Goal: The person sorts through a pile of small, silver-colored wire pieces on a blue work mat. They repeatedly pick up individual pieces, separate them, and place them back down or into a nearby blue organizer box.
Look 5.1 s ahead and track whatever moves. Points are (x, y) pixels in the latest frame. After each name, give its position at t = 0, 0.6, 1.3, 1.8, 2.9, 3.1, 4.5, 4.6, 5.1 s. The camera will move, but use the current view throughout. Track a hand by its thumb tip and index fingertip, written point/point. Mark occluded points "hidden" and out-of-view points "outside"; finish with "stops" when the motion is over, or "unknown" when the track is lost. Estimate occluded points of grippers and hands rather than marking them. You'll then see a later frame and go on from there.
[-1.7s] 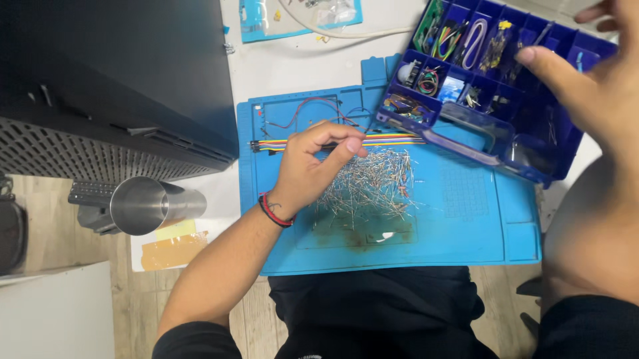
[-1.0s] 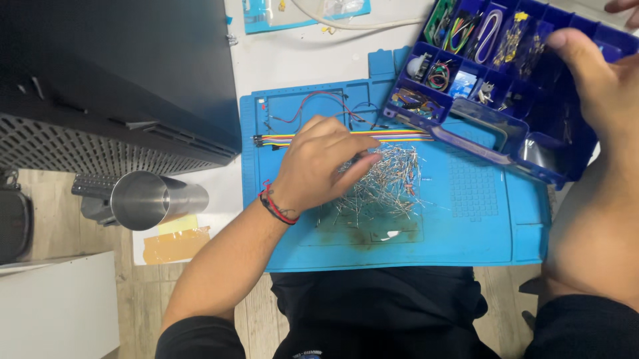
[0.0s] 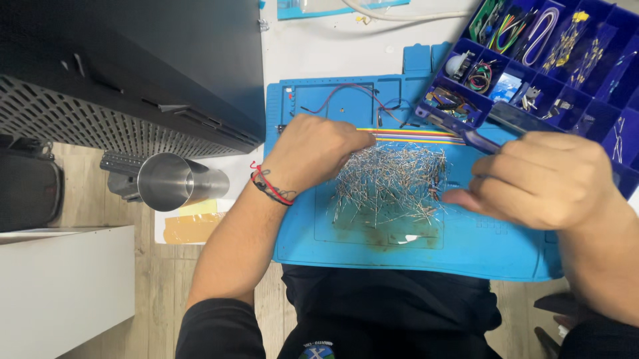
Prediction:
red jumper wire: (335, 90) (342, 84) (344, 87) (347, 84) (347, 86) (349, 83) hidden hidden hidden
left hand: (343, 145)/(356, 148) (328, 134)/(340, 133) (345, 136)/(341, 139) (337, 133)/(335, 137) (354, 144)/(345, 132) (345, 145)/(346, 129) (376, 75)/(385, 74) (383, 77)/(386, 72) (376, 74)/(384, 74)
right hand: (440, 197)/(486, 189) (409, 200)/(458, 198) (421, 289)/(443, 271) (435, 264)/(446, 256) (435, 288)/(450, 230) (436, 278)/(449, 229) (435, 284)/(448, 226) (436, 282)/(448, 225) (443, 286)/(448, 225)

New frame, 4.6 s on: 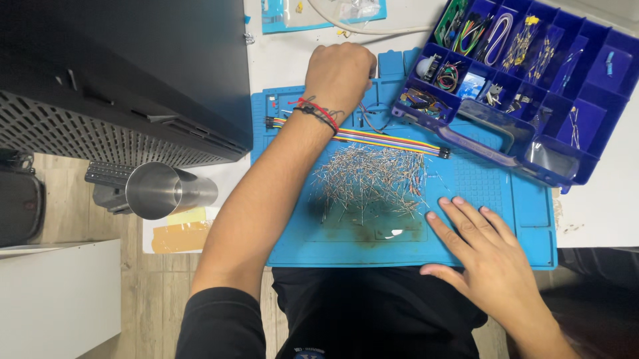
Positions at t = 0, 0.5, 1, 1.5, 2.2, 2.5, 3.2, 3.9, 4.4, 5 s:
rainbow ribbon cable: (359, 138) (359, 138) (359, 138) (359, 138) (369, 136) (359, 133) (311, 119) stops
red jumper wire: hidden hidden hidden (365, 80) (329, 81) stops
small resistor with wire leads: hidden hidden hidden hidden hidden hidden (374, 150) (385, 149) stops
left hand: (363, 83)/(365, 79) (356, 81)/(364, 80) (354, 77)/(363, 81) (368, 92)/(365, 73) (351, 137)/(362, 132) (355, 139)/(353, 145) (370, 147)/(364, 148) (385, 157)/(388, 141) (381, 148)/(386, 149) (381, 151)/(388, 149)
right hand: (421, 273)/(428, 216) (428, 277)/(428, 215) (430, 275)/(426, 226) (437, 284)/(435, 245) (398, 142)/(395, 144) (399, 143)/(391, 136) (382, 161)/(381, 147) (391, 147)/(395, 145) (387, 147)/(386, 147) (390, 149)/(393, 148)

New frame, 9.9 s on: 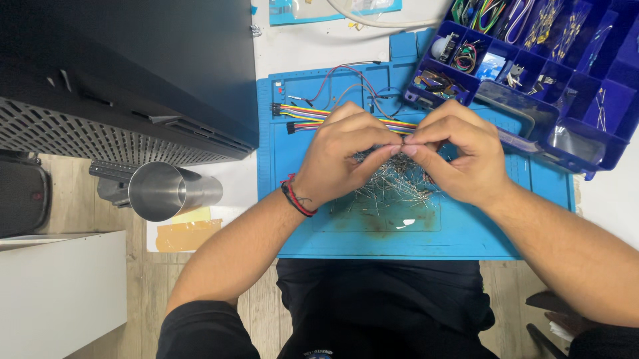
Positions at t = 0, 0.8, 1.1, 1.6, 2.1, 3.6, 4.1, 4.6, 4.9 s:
rainbow ribbon cable: (321, 116) (321, 116) (321, 116) (321, 116) (321, 116) (321, 116) (321, 116) (366, 126) (367, 125)
left hand: (399, 147)/(404, 143) (394, 138)/(394, 136) (395, 140)/(402, 136) (397, 142)/(402, 136) (398, 143)/(398, 129) (383, 128)/(384, 96) (368, 119)/(369, 107) (344, 128)/(346, 121) (345, 120)/(341, 121)
right hand: (404, 143)/(406, 142) (452, 120)/(466, 113) (414, 135)/(415, 123) (415, 132)/(414, 123) (397, 151)/(410, 103) (527, 80)/(536, 87) (545, 40)/(563, 55) (440, 116)/(449, 121) (416, 142)/(421, 141)

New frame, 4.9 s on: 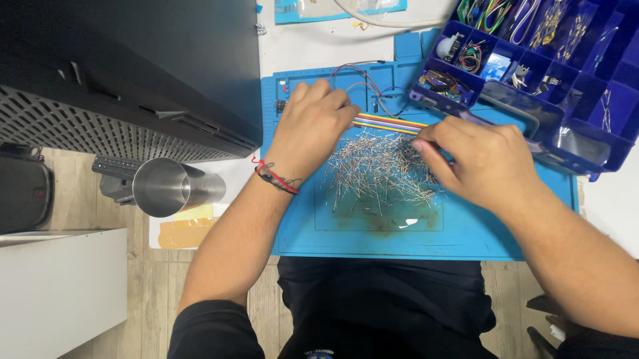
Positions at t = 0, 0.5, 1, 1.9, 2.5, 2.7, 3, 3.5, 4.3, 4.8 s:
left hand: (348, 117)/(345, 118) (352, 111)/(354, 114) (356, 116)/(346, 112) (363, 149)/(353, 156) (370, 150)/(365, 153) (379, 158)/(377, 155) (380, 162)/(383, 157) (378, 159)/(380, 156) (394, 149)/(395, 148) (395, 151)/(387, 152)
right hand: (420, 140)/(425, 139) (406, 156)/(398, 144) (397, 167)/(381, 136) (405, 145)/(401, 135) (418, 143)/(412, 131) (416, 148)/(404, 127) (417, 151)/(400, 130) (405, 155)/(409, 152) (414, 144)/(414, 136) (402, 150)/(401, 146)

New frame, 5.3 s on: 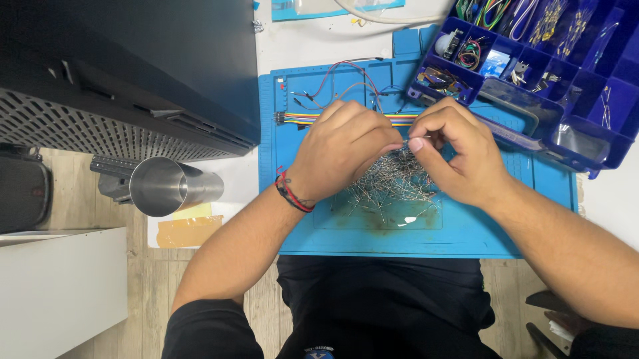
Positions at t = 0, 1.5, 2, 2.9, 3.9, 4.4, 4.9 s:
left hand: (398, 141)/(399, 138) (402, 142)/(400, 143) (401, 145)/(404, 140) (403, 144)/(402, 140) (402, 144)/(407, 138) (399, 141)/(402, 125) (354, 113)/(374, 120)
right hand: (411, 138)/(413, 136) (411, 141)/(414, 141) (411, 139)/(416, 139) (413, 137)/(418, 141) (409, 139)/(416, 141) (421, 137)/(426, 137) (634, 23)/outside

